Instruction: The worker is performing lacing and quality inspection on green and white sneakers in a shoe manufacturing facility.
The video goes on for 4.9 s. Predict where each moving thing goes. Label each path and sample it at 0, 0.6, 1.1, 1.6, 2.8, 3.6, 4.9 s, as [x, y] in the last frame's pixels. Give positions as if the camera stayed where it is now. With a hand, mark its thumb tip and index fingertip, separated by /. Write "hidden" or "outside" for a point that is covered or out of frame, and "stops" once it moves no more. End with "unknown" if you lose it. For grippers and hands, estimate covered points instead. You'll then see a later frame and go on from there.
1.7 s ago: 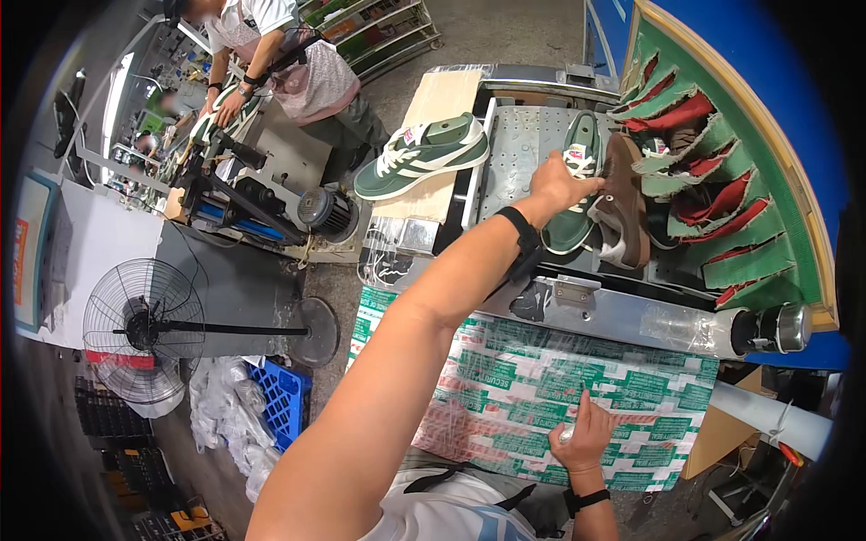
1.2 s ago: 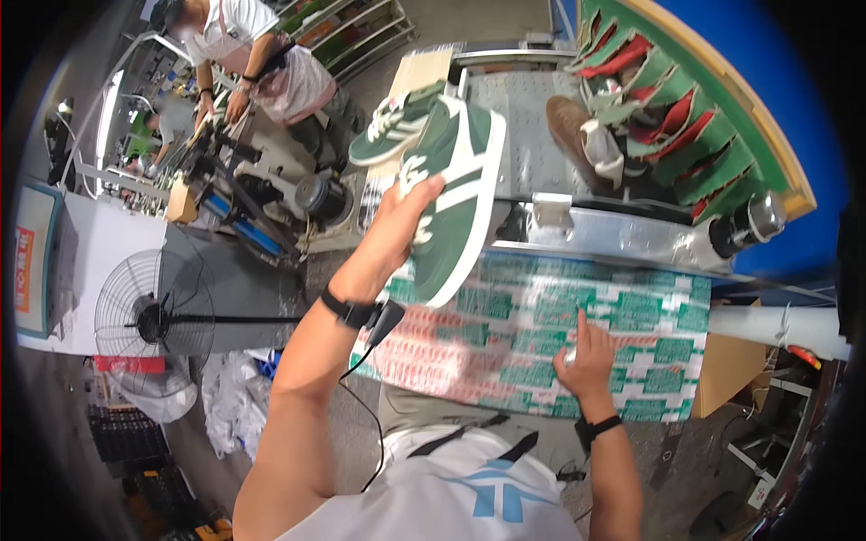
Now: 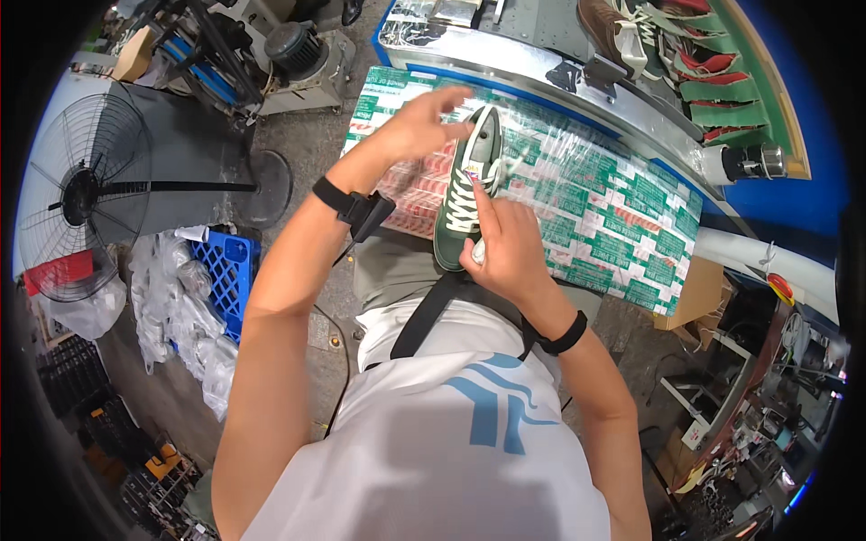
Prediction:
green and white sneaker: [468, 183] [475, 183] [471, 191] [470, 194] [468, 191] [426, 176] outside
brown suede shoes: [608, 34] [608, 34] [608, 34] [608, 34] [608, 34] [608, 34] [588, 31]
white-handled lacing hook: [478, 249] [418, 286] [503, 252] [520, 291] [477, 263] [568, 241] [551, 239]
left hand: [472, 127]/[466, 87] [483, 173]/[486, 106] [485, 177]/[488, 104] [488, 180]/[487, 110] [487, 181]/[488, 107] [434, 171]/[421, 135] [646, 72]/[634, 49]
right hand: [471, 241]/[477, 185] [411, 286]/[397, 235] [494, 249]/[499, 192] [516, 287]/[519, 227] [468, 257]/[474, 203] [563, 236]/[586, 200] [543, 231]/[562, 195]

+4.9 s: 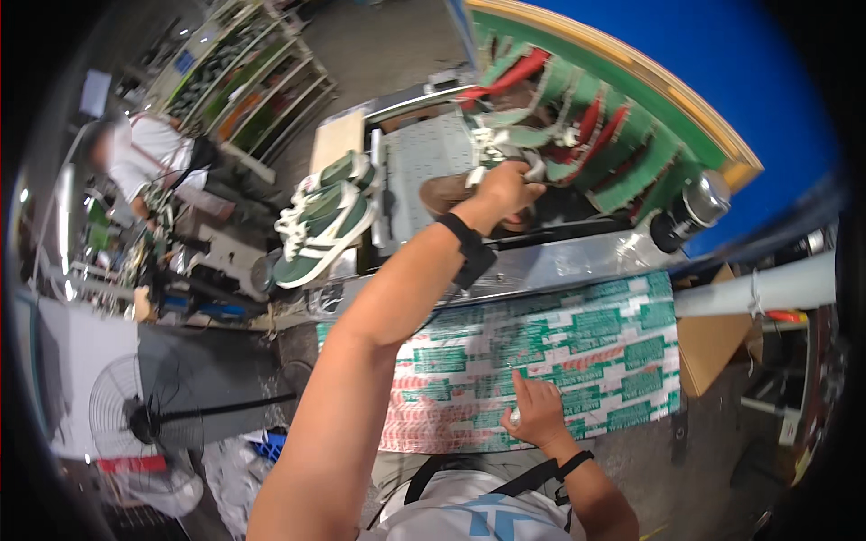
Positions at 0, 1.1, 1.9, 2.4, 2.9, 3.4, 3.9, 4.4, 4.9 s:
brown suede shoes: [467, 197] [366, 136] [349, 142] [349, 142] hidden hidden hidden hidden hidden
green and white sneaker: [492, 146] [492, 146] [481, 154] [397, 355] [436, 399] [421, 413] [433, 392] [437, 399] [441, 398]
white-handled lacing hook: [516, 415] [519, 419] [515, 419] [518, 411] [532, 404] [446, 451] [417, 469] [465, 448] [479, 454]
left hand: [543, 192]/[526, 169] [351, 123]/[351, 121] [490, 135]/[466, 127] [393, 361]/[371, 316] [432, 416]/[422, 417] [411, 365]/[405, 321] [440, 388]/[419, 328] [445, 384]/[417, 323] [448, 382]/[419, 322]
right hand: [509, 408]/[512, 374] [515, 413]/[520, 379] [514, 412]/[518, 378] [515, 405]/[520, 369] [517, 412]/[522, 372] [443, 446]/[428, 412] [412, 470]/[403, 435] [462, 444]/[452, 408] [473, 453]/[463, 413]

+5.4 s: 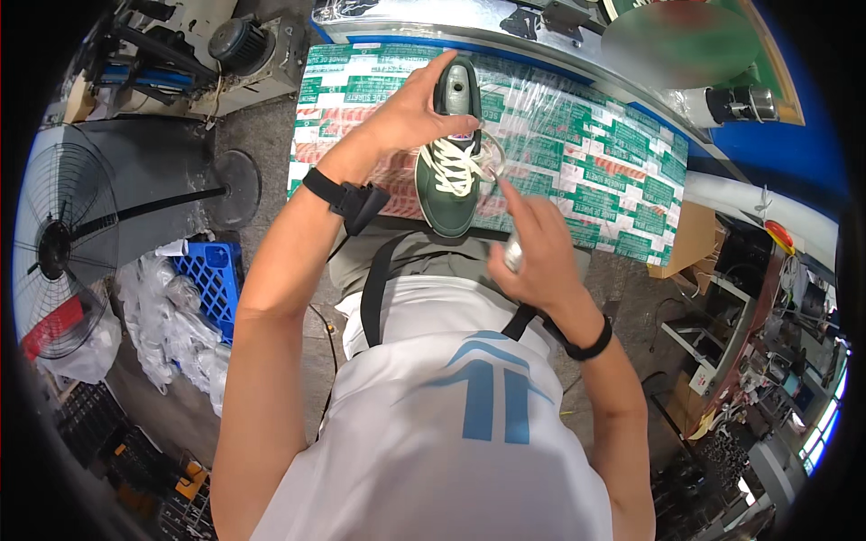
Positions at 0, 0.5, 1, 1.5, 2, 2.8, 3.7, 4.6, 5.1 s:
green and white sneaker: [452, 149] [455, 140] [457, 140] [454, 144] [369, 57] outside outside hidden hidden
green and white sneaker: hidden hidden [619, 2] [619, 2] [619, 2] [619, 2] [460, 74] [455, 156] [469, 155]
white-handled lacing hook: [513, 253] [451, 224] [543, 209] [552, 188] [547, 194] [549, 203] [545, 191] [463, 224] [396, 246]
left hand: [474, 125]/[454, 53] [472, 133]/[461, 58] [482, 166]/[435, 105] [480, 177]/[438, 118] [370, 65]/[353, 31] outside [444, 106]/[423, 78] [462, 100]/[459, 69] [493, 121]/[507, 84]
right hand: [497, 246]/[506, 183] [442, 224]/[449, 165] [528, 212]/[544, 159] [546, 184]/[572, 145] [544, 187]/[566, 149] [540, 197]/[560, 161] [538, 185]/[564, 145] [454, 216]/[465, 156] [394, 251]/[383, 199]

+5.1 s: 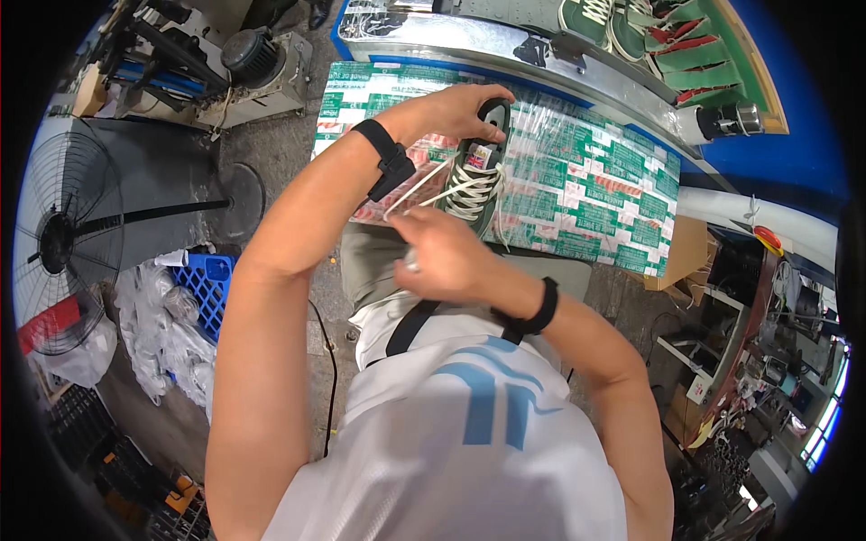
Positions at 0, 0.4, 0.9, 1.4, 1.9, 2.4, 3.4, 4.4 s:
green and white sneaker: [476, 173] [465, 182] [466, 182] [463, 179] [462, 178] [419, 173] outside hidden
green and white sneaker: [586, 18] [586, 18] [586, 18] [586, 18] [586, 18] [586, 18] outside [467, 180]
white-handled lacing hook: [411, 258] [500, 243] [503, 240] [492, 258] [481, 272] [539, 199] [526, 200] [547, 182]
left hand: [499, 141]/[511, 105] [493, 129]/[493, 96] [490, 127]/[486, 90] [486, 125]/[485, 88] [485, 126]/[482, 92] [410, 151]/[391, 138] [580, 21]/outside [465, 194]/[441, 141]
right hand: [409, 263]/[398, 213] [497, 242]/[505, 185] [492, 241]/[502, 186] [483, 251]/[490, 191] [466, 270]/[472, 210] [530, 195]/[548, 157] [521, 197]/[535, 158] [533, 178]/[548, 143]

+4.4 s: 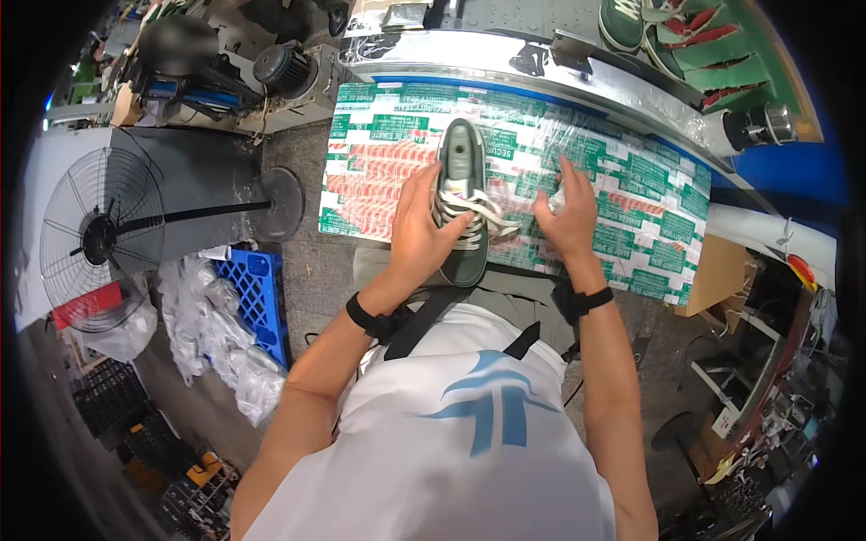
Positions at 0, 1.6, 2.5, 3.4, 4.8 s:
green and white sneaker: [461, 203] [438, 237] [440, 227] stops
white-handled lacing hook: [556, 202] [460, 306] [569, 331] [496, 329] [465, 311]
left hand: [465, 216]/[438, 163] [489, 206]/[508, 159] [453, 160]/[447, 136] [437, 189]/[434, 159] [438, 175]/[432, 152]
right hand: [542, 198]/[558, 160] [445, 320]/[426, 271] [552, 325]/[559, 275] [490, 322]/[483, 267] [456, 307]/[440, 256]

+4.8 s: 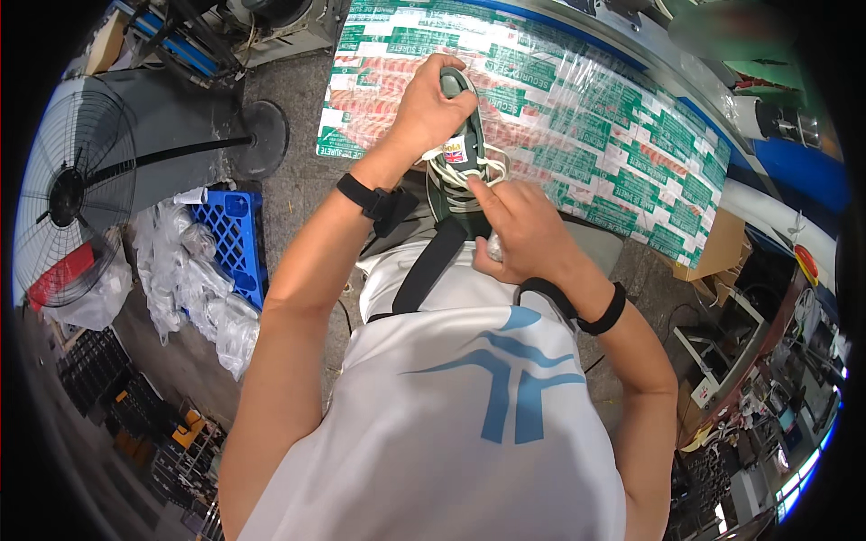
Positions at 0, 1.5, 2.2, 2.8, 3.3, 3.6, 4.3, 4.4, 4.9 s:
green and white sneaker: [456, 156] outside outside outside outside hidden hidden hidden hidden
green and white sneaker: outside outside outside [506, 3] [489, 131] [485, 133] [471, 108] [472, 110] [474, 137]
white-handled lacing hook: [495, 246] [590, 166] [574, 165] [576, 160] [595, 159] [547, 218] [457, 190] [464, 197] [484, 236]
left hand: [467, 94]/[460, 70] outside outside [497, 39]/[473, 12] [499, 133]/[513, 104] [447, 41]/[453, 44] [491, 83]/[486, 46] [490, 82]/[485, 44] [493, 92]/[474, 57]
right hand: [482, 241]/[472, 180] [578, 154]/[603, 116] [571, 158]/[594, 120] [570, 155]/[602, 117] [579, 151]/[607, 118] [525, 215]/[542, 153] [444, 192]/[451, 132] [450, 198]/[455, 138] [465, 246]/[450, 191]

